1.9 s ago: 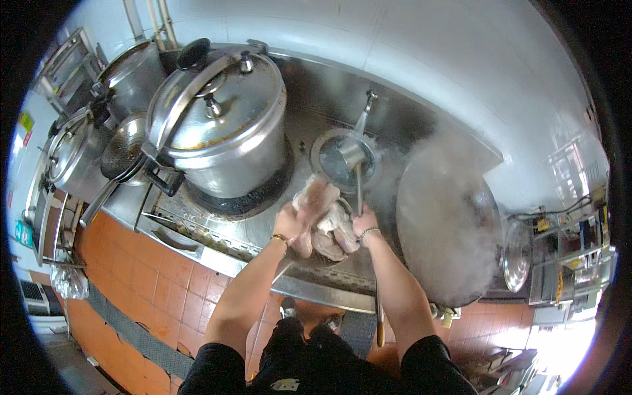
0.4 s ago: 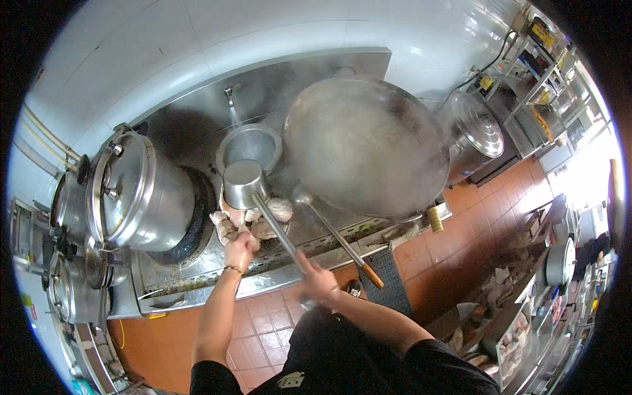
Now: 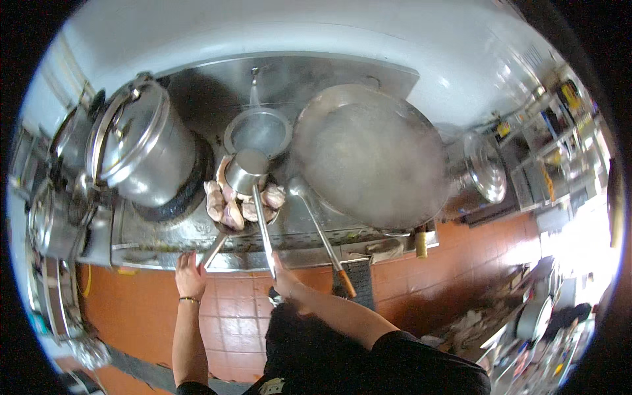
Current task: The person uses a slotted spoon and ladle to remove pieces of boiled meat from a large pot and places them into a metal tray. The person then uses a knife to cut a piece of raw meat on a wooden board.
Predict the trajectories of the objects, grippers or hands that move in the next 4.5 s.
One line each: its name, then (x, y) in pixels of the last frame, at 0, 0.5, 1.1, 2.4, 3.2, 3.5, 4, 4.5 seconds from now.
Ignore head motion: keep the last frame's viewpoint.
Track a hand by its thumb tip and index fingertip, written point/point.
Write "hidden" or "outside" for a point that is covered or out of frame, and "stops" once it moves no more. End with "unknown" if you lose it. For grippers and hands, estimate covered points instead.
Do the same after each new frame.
large wok: (369, 158) (369, 158) (367, 161) (369, 159) (488, 321) stops
left hand: (200, 266)/(195, 253) (258, 317)/(260, 319) (277, 270)/(291, 256) (319, 304)/(315, 297) (417, 361)/(420, 356) outside/(433, 387) outside/(434, 393) outside
right hand: (275, 280)/(277, 253) (399, 248)/(398, 233) (395, 218)/(404, 224) (380, 231)/(383, 234) outside outside outside outside

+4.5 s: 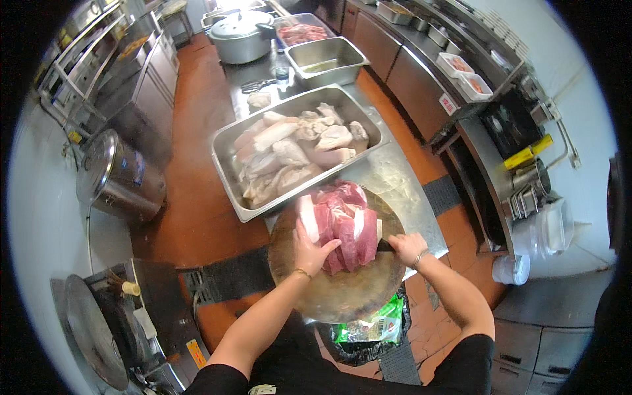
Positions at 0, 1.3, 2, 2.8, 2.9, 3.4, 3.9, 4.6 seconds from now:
black-handled cleaver: (371, 239) (105, 309) (128, 273) (380, 265) (376, 262) (384, 261) (343, 272) (150, 324)
bunch of raw pork slabs: (338, 229) (88, 332) (79, 344) hidden hidden hidden hidden hidden
smaller bunch of raw pork pieces: (342, 194) (342, 194) (342, 194) (340, 222) (343, 225) (347, 238) (335, 246) (120, 307)
left hand: (338, 242)/(299, 217) (93, 314)/(83, 308) (104, 346)/(91, 344) (332, 228)/(323, 207) (335, 237)/(333, 211) (349, 244)/(344, 209) (333, 257)/(320, 228) (137, 305)/(116, 301)
right hand: (396, 249)/(397, 246) (111, 303)/(111, 298) (167, 291)/(166, 280) (370, 306)/(379, 293) (361, 303)/(371, 290) (362, 295)/(365, 293) (335, 296)/(337, 293) (173, 339)/(172, 334)

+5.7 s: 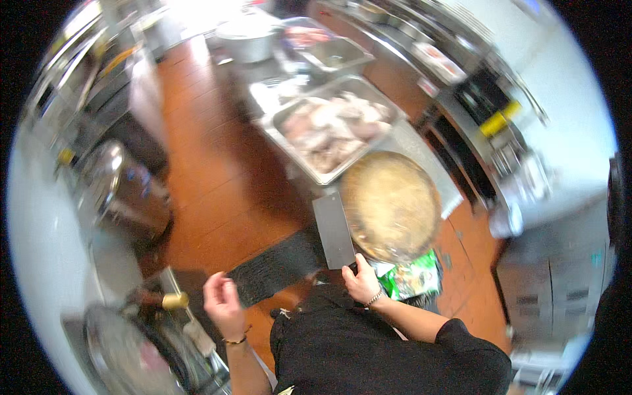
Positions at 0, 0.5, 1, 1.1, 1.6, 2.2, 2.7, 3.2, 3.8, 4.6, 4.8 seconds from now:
black-handled cleaver: (335, 233) (363, 191) (386, 193) (370, 168) (428, 215) (409, 205) (367, 163) (411, 196) (423, 187) (362, 177) (376, 205)
left hand: (227, 282)/(222, 272) (369, 211)/(357, 201) (382, 213)/(376, 202) (368, 182)/(361, 173) (419, 225)/(415, 215) (402, 220)/(397, 208) (368, 177)/(360, 174) (409, 209)/(400, 202) (417, 196)/(411, 189) (362, 194)/(354, 185) (378, 228)/(369, 211)
right hand: (345, 267)/(347, 260) (354, 235)/(360, 231) (364, 231)/(371, 227) (350, 203)/(357, 201) (402, 228)/(407, 229) (385, 227)/(389, 229) (355, 204)/(358, 203) (390, 223)/(394, 221) (396, 199)/(400, 201) (344, 213)/(348, 214) (365, 248)/(369, 247)

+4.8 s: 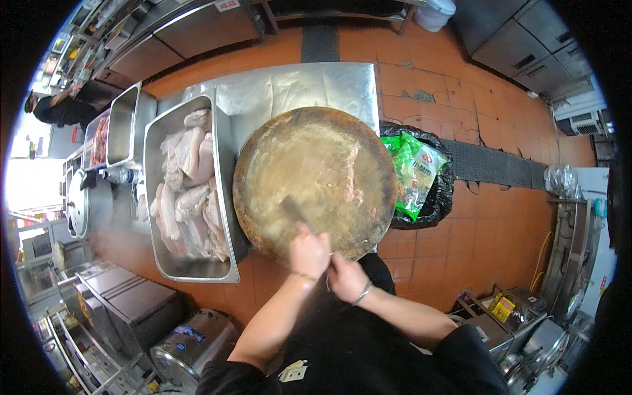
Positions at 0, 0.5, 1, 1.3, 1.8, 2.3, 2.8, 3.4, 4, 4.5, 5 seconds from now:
black-handled cleaver: (295, 214) (271, 242) (344, 179) (310, 210) (347, 155) (441, 176) (327, 157) (383, 202) (422, 180) (470, 226) outside
left hand: (321, 234)/(298, 224) (291, 250)/(278, 248) (370, 186)/(352, 191) (328, 214)/(314, 207) (359, 176)/(342, 170) (439, 195)/(416, 181) (341, 182)/(326, 175) (388, 215)/(371, 204) (433, 202)/(416, 193) (414, 255)/(413, 248) (451, 298)/(453, 295)
right hand: (330, 267)/(333, 262) (311, 282)/(314, 274) (387, 220)/(389, 211) (347, 249)/(349, 243) (351, 215)/(358, 211) (433, 210)/(437, 211) (338, 213)/(341, 207) (377, 246)/(380, 236) (424, 226)/(426, 222) (453, 270)/(463, 258) outside

